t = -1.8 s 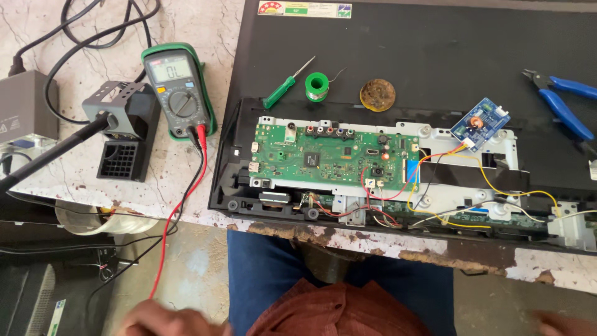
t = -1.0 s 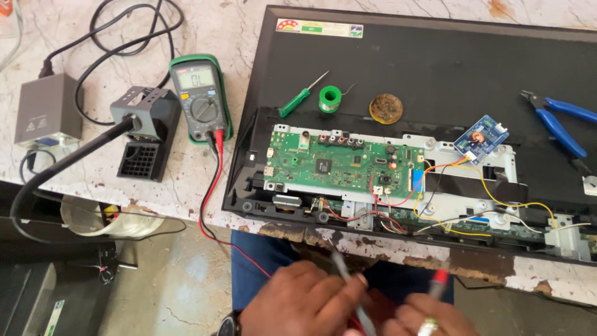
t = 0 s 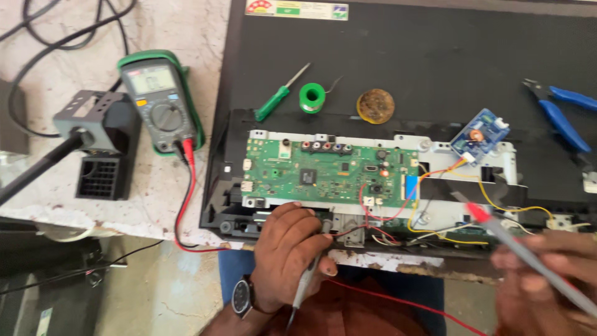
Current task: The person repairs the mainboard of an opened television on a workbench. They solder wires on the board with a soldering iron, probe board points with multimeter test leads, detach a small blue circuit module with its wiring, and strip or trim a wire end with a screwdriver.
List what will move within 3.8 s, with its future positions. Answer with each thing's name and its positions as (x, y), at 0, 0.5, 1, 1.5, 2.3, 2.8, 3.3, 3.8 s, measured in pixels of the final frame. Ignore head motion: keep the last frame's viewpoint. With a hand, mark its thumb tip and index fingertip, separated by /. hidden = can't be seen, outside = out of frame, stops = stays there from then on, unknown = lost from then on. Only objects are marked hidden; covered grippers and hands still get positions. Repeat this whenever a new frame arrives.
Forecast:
red-tipped multimeter probe: (527, 257) (397, 266) (396, 255) (543, 204) (473, 193) (501, 178) (498, 180) (495, 181)
left hand: (341, 257)/(327, 234) (342, 262)/(326, 237) (344, 262)/(327, 238) (345, 260)/(331, 236) (346, 264)/(331, 238) (350, 266)/(332, 239) unknown
right hand: (542, 275)/(547, 265) (371, 260)/(383, 247) (373, 251)/(381, 240) (527, 210)/(552, 195) (441, 185)/(442, 161) (461, 169)/(450, 172) (457, 167)/(447, 173) (450, 169)/(441, 175)

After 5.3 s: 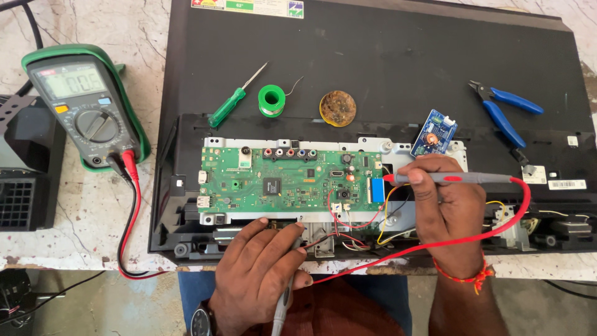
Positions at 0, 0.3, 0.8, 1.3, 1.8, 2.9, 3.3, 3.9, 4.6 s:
left hand: (315, 274)/(297, 248) (314, 274)/(298, 248) (312, 273)/(297, 247) (315, 274)/(297, 248) (314, 275)/(296, 248) (312, 268)/(297, 247) stops

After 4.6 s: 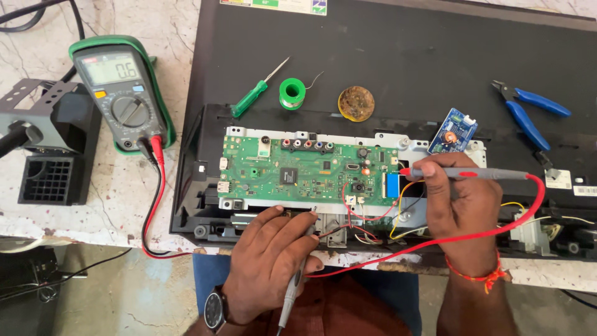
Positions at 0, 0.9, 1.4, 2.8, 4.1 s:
red-tipped multimeter probe: (465, 174) (438, 152) (435, 150) (446, 181) (446, 182)
right hand: (429, 162)/(419, 169) (405, 148)/(397, 146) (400, 147)/(393, 146) (412, 172)/(397, 177) (412, 172)/(398, 175)

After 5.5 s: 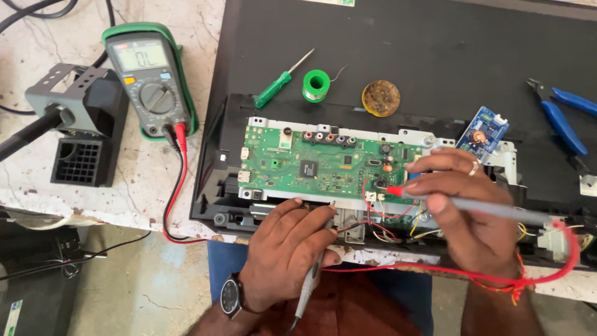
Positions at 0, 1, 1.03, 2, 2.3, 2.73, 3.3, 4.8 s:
red-tipped multimeter probe: (466, 205) (429, 212) (428, 213) (421, 210) stops
right hand: (427, 196)/(414, 191) (387, 207)/(376, 195) (386, 208)/(375, 196) (379, 209)/(369, 198) (380, 208)/(369, 197) (376, 206)/(368, 193) stops

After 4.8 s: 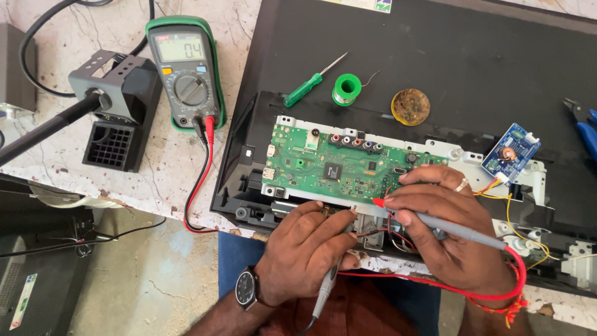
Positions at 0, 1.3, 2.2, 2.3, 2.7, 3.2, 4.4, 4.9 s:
red-tipped multimeter probe: (441, 224) (444, 223) (448, 224) (448, 224) (446, 223) (445, 221) (435, 216) (429, 217)
left hand: (359, 258)/(349, 236) (361, 257)/(350, 235) (363, 257)/(351, 236) (362, 258)/(352, 236) (362, 258)/(350, 235) (362, 257)/(351, 236) (347, 244)/(347, 230) (347, 242)/(343, 230)

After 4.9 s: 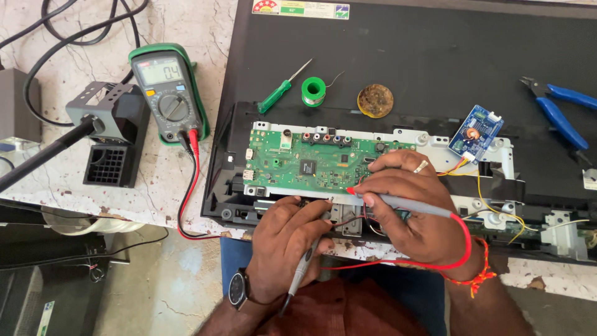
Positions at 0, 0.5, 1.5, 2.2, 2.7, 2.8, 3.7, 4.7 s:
red-tipped multimeter probe: (401, 203) (397, 204) (401, 335) hidden hidden hidden hidden hidden
black-lead multimeter probe: (307, 257) (301, 258) (260, 305) hidden hidden hidden hidden hidden
left hand: (330, 235)/(323, 223) (331, 234)/(323, 222) (265, 324)/(274, 305) (258, 303)/(260, 274) (358, 223)/(364, 208) (352, 219)/(351, 207) (351, 223)/(350, 200) (124, 289)/(103, 284)
right hand: (366, 198)/(360, 192) (364, 202)/(358, 193) outside/(375, 305) (447, 253)/(445, 239) (378, 224)/(378, 210) (371, 217)/(370, 204) (163, 172)/(108, 125) (102, 160)/(103, 156)

